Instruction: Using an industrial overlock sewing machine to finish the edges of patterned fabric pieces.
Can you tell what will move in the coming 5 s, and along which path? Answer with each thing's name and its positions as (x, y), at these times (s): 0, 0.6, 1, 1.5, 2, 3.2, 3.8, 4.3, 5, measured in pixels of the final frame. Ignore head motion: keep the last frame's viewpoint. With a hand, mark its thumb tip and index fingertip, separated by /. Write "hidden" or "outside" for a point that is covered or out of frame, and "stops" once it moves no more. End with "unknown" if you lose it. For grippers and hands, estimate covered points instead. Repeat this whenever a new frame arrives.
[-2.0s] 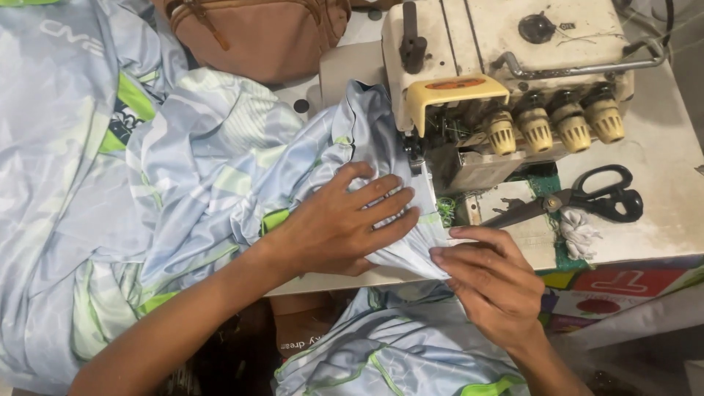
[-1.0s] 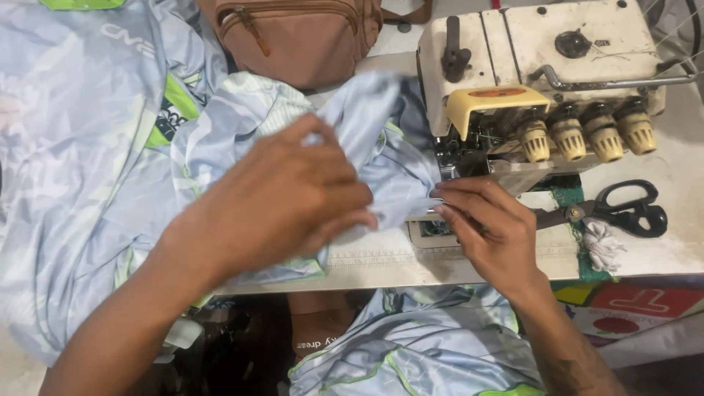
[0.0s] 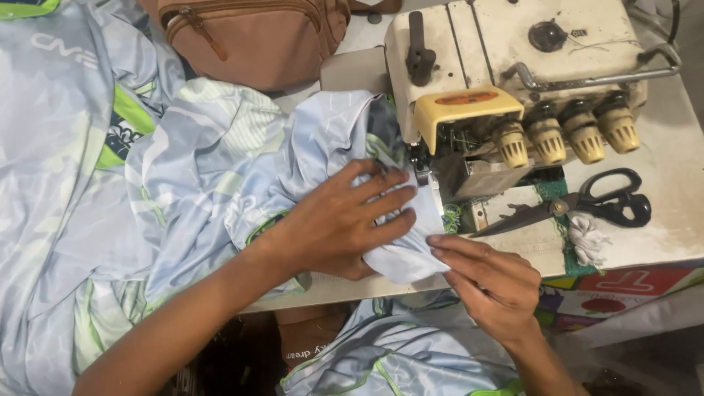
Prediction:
light blue jersey with green trim: (280, 181) (279, 179) (263, 227) (282, 200) (275, 169) (283, 197) (284, 185) (273, 216) (275, 188)
left hand: (383, 253)/(405, 219) (353, 253)/(331, 242) (439, 354)/(430, 223) (365, 260)/(409, 238) (389, 239)/(393, 166) (390, 282)/(414, 235) (344, 209)/(328, 191) (385, 249)/(434, 226) (387, 195)/(359, 168)
right hand: (443, 263)/(437, 252) (427, 225)/(424, 216) (427, 231)/(406, 229) (449, 293)/(439, 285) (428, 223)/(425, 214) (442, 294)/(434, 286) (420, 227)/(421, 213) (432, 284)/(431, 279) (425, 221)/(424, 212)

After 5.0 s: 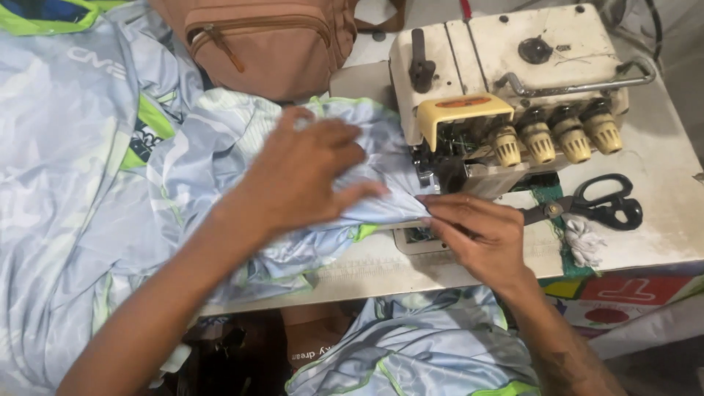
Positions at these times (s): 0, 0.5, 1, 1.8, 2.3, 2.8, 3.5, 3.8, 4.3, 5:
light blue jersey with green trim: (286, 187) (274, 216) (290, 195) (287, 186) (290, 191) (301, 201) (289, 211) (301, 200) (292, 176) (305, 195)
left hand: (390, 193)/(364, 170) (415, 303)/(398, 290) (398, 271)/(417, 221) (296, 299)/(284, 223) (388, 297)/(369, 276) (414, 328)/(365, 273) (357, 245)/(412, 209) (378, 257)/(428, 235) (406, 222)/(406, 184) (428, 259)/(418, 277)
right hand: (425, 219)/(424, 210) (415, 247)/(407, 241) (438, 270)/(429, 260) (418, 220)/(411, 218) (408, 240)/(407, 223) (441, 274)/(439, 268) (465, 257)/(444, 260) (466, 295)/(451, 290) (433, 228)/(432, 224) (441, 257)/(430, 258)

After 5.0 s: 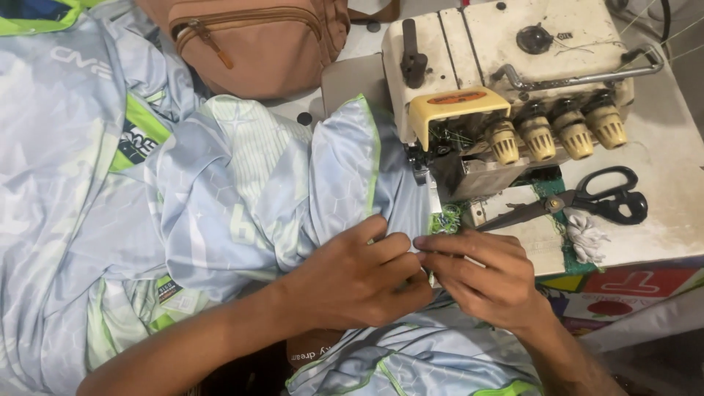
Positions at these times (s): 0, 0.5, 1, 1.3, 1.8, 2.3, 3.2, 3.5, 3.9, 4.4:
light blue jersey with green trim: (292, 198) (289, 192) (272, 182) (257, 180) (224, 217) (230, 222) (49, 231) outside outside (233, 236)
black tailor's scissors: (568, 201) (568, 201) (568, 201) (568, 201) (530, 246) (486, 256) (556, 214) (548, 205) stops
left hand: (420, 263)/(410, 281) (390, 276)/(417, 223) (405, 194)/(398, 151) (376, 149)/(373, 116) (323, 227)/(332, 222) (341, 251)/(352, 242) outside unknown
right hand: (434, 260)/(423, 260) (431, 257)/(428, 253) (406, 224)/(416, 194) (494, 250)/(503, 209) (464, 241)/(489, 247) (405, 237)/(408, 226) (529, 249)/(483, 221) (311, 328)/(290, 261) outside/(106, 62) (325, 307)/(327, 298)

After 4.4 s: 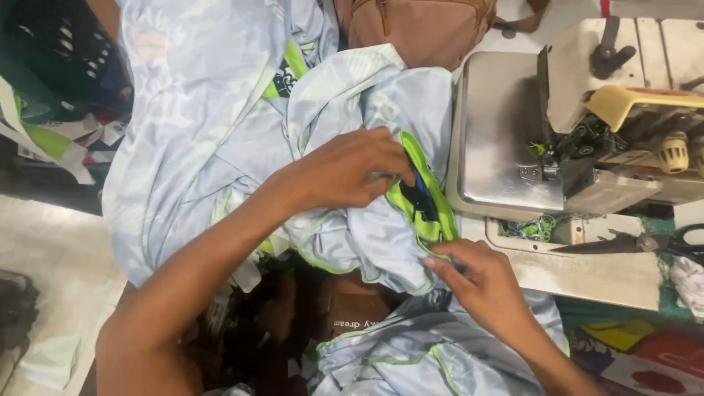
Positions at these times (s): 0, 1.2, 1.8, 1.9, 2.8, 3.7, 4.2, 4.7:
light blue jersey with green trim: (368, 176) (426, 163) (436, 154) (440, 151) (440, 152) (427, 161) stops
left hand: (386, 179)/(413, 186) (562, 195)/(546, 181) (539, 176)/(550, 170) (553, 187)/(554, 174) (540, 165)/(548, 158) (554, 182)/(554, 164) (364, 212)/(377, 198) (553, 213)/(546, 186)
right hand: (428, 263)/(427, 258) (515, 289)/(525, 263) (550, 200)/(562, 198) (550, 201)/(566, 202) (558, 189)/(571, 198) (537, 233)/(538, 229) (535, 247)/(523, 258) (528, 263)/(522, 269)

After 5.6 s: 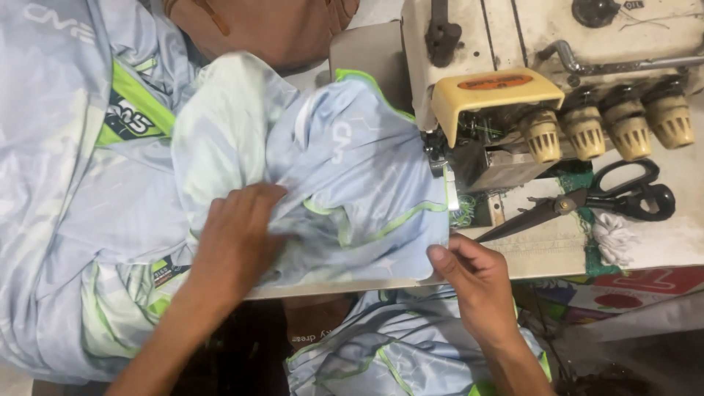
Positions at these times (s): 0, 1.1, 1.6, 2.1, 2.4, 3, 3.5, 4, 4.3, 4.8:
light blue jersey with green trim: (313, 181) (316, 165) (321, 179) (298, 194) (300, 180) (318, 191) (304, 193) (309, 181) (310, 183) (322, 181)
left hand: (283, 239)/(280, 195) (395, 135)/(365, 123) (265, 218)/(267, 209) (439, 224)/(427, 196) (428, 188)/(424, 154) (260, 225)/(284, 206) (447, 250)/(423, 197) (413, 170)/(419, 118) (413, 170)/(421, 122) (386, 220)/(349, 127)
right hand: (434, 252)/(426, 259) (439, 225)/(440, 241) (429, 239)/(429, 258) (446, 277)/(433, 284) (440, 251)/(437, 269) (428, 233)/(437, 265) (446, 258)/(433, 260) (439, 225)/(437, 226) (435, 233)/(433, 239) (439, 227)/(442, 217)

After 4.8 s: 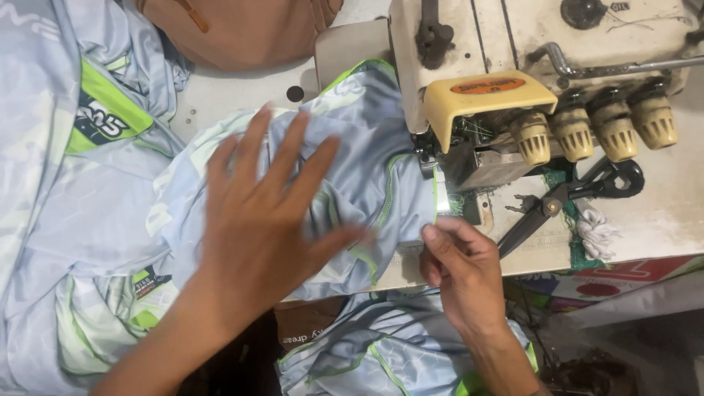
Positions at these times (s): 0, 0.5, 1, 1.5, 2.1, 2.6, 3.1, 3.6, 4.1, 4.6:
light blue jersey with green trim: (308, 192) (300, 223) (309, 238) (310, 230) (296, 225) (296, 206) (309, 194) (291, 188) (296, 184) (290, 179)
left hand: (374, 233)/(335, 140) (213, 238)/(216, 227) (253, 247)/(244, 265) (317, 202)/(340, 178) (427, 228)/(415, 195) (407, 154)/(379, 116) (173, 118)/(198, 76) (419, 212)/(414, 171) (425, 242)/(419, 221) (405, 196)/(412, 179)
right hand: (427, 235)/(430, 225) (403, 262)/(404, 275) (384, 277)/(399, 265) (418, 284)/(422, 289) (439, 296)/(435, 290) (428, 239)/(426, 225) (419, 246)/(418, 249) (431, 232)/(431, 222) (435, 213)/(443, 232) (436, 181)/(453, 215)

